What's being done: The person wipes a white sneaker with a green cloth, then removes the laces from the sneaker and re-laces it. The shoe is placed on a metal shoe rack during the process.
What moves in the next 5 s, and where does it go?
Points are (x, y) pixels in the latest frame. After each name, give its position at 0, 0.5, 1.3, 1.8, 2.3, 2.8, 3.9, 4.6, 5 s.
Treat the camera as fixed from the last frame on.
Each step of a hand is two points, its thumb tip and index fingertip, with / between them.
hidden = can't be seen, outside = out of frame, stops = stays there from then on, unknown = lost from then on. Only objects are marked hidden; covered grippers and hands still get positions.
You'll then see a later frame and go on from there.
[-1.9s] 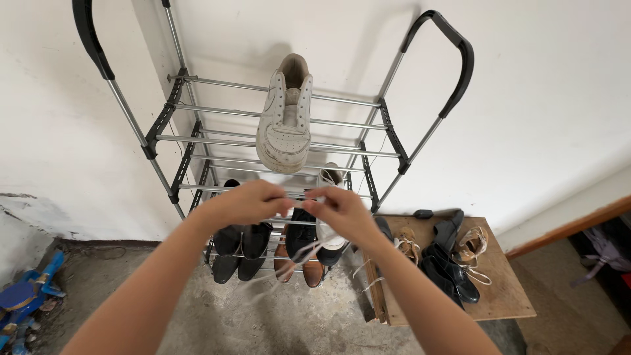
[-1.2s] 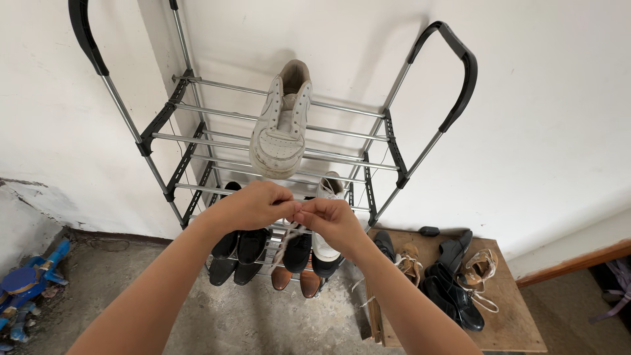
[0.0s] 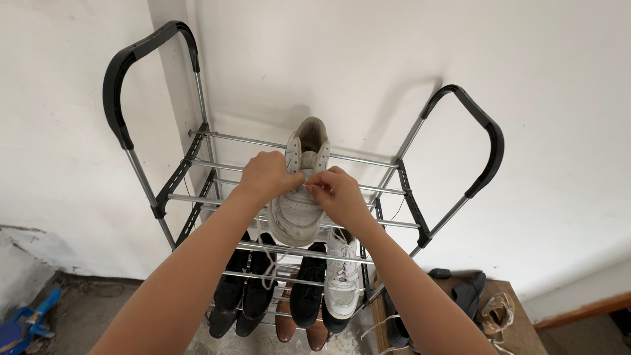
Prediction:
white shoelace: (269, 258) (260, 238) (256, 240) (258, 247) (259, 252) (264, 251) (258, 255) (244, 212) (274, 262)
left hand: (300, 180)/(278, 180) (295, 175)/(287, 183) (291, 198)/(285, 190) (289, 204)/(285, 190) (288, 201)/(284, 192) (285, 197)/(285, 186) (281, 187)/(277, 186) (218, 200)/(206, 187) (287, 187)/(281, 189)
right hand: (310, 187)/(310, 184) (304, 194)/(299, 188) (303, 198)/(297, 191) (302, 197)/(299, 191) (304, 195)/(302, 179) (302, 193)/(301, 172) (307, 185)/(303, 177) (303, 189)/(303, 179) (304, 187)/(309, 186)

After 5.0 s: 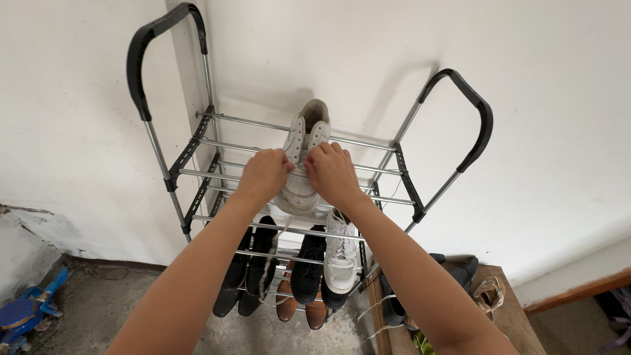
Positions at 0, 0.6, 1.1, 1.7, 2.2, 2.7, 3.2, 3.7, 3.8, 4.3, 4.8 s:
white shoelace: (278, 235) (272, 142) (261, 209) (264, 223) (251, 214) (327, 198) (349, 196) (360, 221) (366, 230) (321, 219) (267, 185)
left hand: (291, 165)/(285, 168) (255, 118)/(267, 123) (257, 147)/(255, 133) (299, 165)/(293, 164) (296, 173)/(292, 164) (305, 179)/(316, 165) (319, 179)/(321, 179) (318, 191)/(325, 162) (381, 205)/(376, 180) (334, 183)/(331, 180) (282, 144)/(285, 147)
right hand: (308, 165)/(312, 164) (282, 177)/(288, 156) (293, 167)/(300, 151) (306, 170)/(311, 171) (312, 166)/(315, 169) (325, 169)/(319, 169) (373, 222)/(367, 209) (387, 218)/(377, 214) (372, 216)/(367, 217) (336, 195)/(331, 186) (304, 172)/(302, 151)

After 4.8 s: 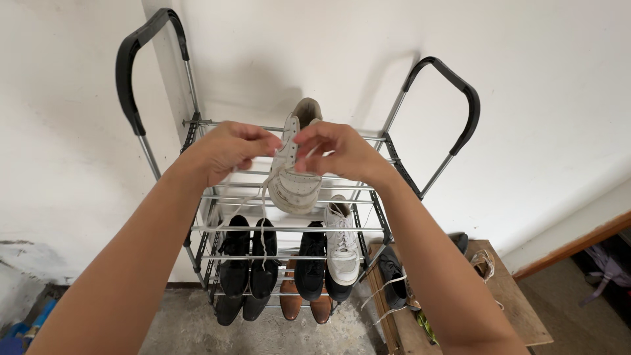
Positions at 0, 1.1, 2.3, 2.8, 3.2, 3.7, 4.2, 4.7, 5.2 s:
white shoelace: (266, 185) (262, 207) (260, 208) (265, 201) (336, 176) (298, 175) (324, 178) (306, 176) (306, 177)
left hand: (276, 143)/(278, 146) (308, 172)/(308, 169) (307, 178)/(306, 177) (311, 159)/(312, 172) (290, 159)/(287, 165) (292, 198)/(278, 167) (293, 181)/(279, 169) (275, 163)/(278, 170) (301, 169)/(290, 175)
right hand: (304, 167)/(298, 147) (318, 172)/(317, 165) (312, 184)/(313, 177) (326, 166)/(327, 165) (437, 140)/(432, 149) (314, 179)/(323, 177) (385, 148)/(377, 157) (339, 173)/(344, 173) (326, 166)/(328, 178)

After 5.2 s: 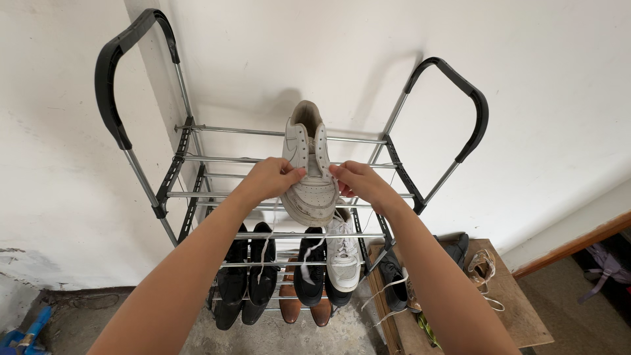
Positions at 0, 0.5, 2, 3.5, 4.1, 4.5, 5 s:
white shoelace: (310, 180) (312, 179) (318, 188) (324, 242) (286, 213) (293, 193) (297, 193)
left hand: (305, 173)/(292, 178) (300, 168)/(292, 177) (307, 211)/(314, 204) (301, 205)/(336, 224) (296, 165)/(291, 162) (315, 164)/(294, 174) (303, 166)/(295, 177)
right hand: (331, 170)/(332, 182) (328, 163)/(334, 185) (365, 215)/(350, 208) (349, 221)/(336, 206) (348, 158)/(337, 156) (325, 172)/(324, 173) (316, 176)/(314, 173)

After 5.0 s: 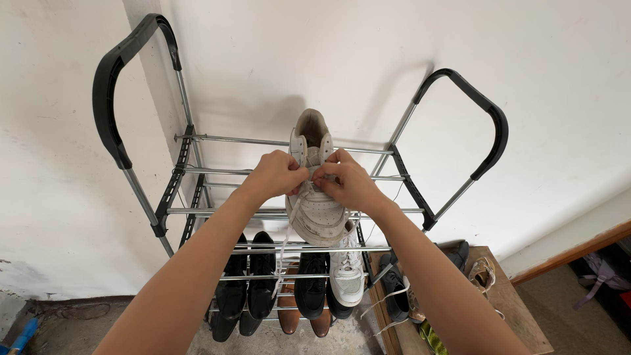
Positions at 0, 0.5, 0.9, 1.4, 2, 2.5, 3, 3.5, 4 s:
white shoelace: (298, 202) (295, 209) (280, 173) (301, 188) (274, 170) (305, 197) (300, 190) (301, 194) (301, 188)
left hand: (304, 174)/(296, 185) (303, 178)/(298, 181) (141, 81)/(149, 104) (302, 180)/(290, 169) (250, 145)/(245, 153) (298, 182)/(296, 180) (293, 175)/(295, 171) (294, 186)/(293, 180) (289, 174)/(284, 190)
right hand: (317, 185)/(315, 181) (315, 183)/(311, 174) (312, 202)/(336, 146) (314, 205)/(327, 183) (312, 214)/(316, 205) (318, 185)/(319, 182) (318, 193)/(316, 185) (310, 192)/(310, 185) (322, 178)/(310, 182)

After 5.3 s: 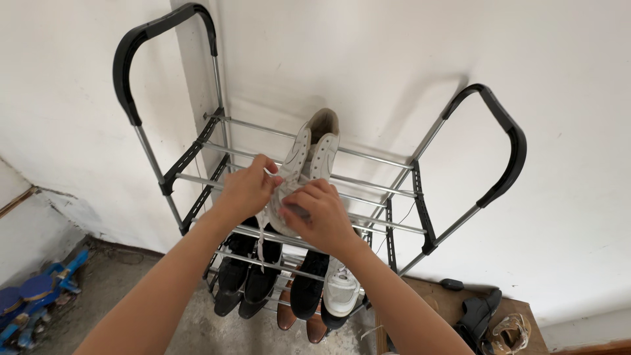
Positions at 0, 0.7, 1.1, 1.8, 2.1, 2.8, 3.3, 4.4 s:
white shoelace: (268, 212) (220, 181) (235, 217) (191, 245) (202, 224) (236, 227) (236, 218) (249, 299)
left hand: (275, 178)/(271, 173) (209, 176)/(208, 174) (196, 195)/(208, 182) (203, 238)/(224, 229) (182, 221)/(201, 210) (244, 214)/(257, 226) (195, 234)/(207, 232) (234, 235)/(239, 231)
right hand: (284, 215)/(288, 203) (269, 183)/(273, 181) (239, 198)/(234, 187) (270, 229)/(263, 202) (234, 224)/(231, 212) (196, 278)/(180, 265) (238, 225)/(243, 227) (273, 275)/(264, 295)

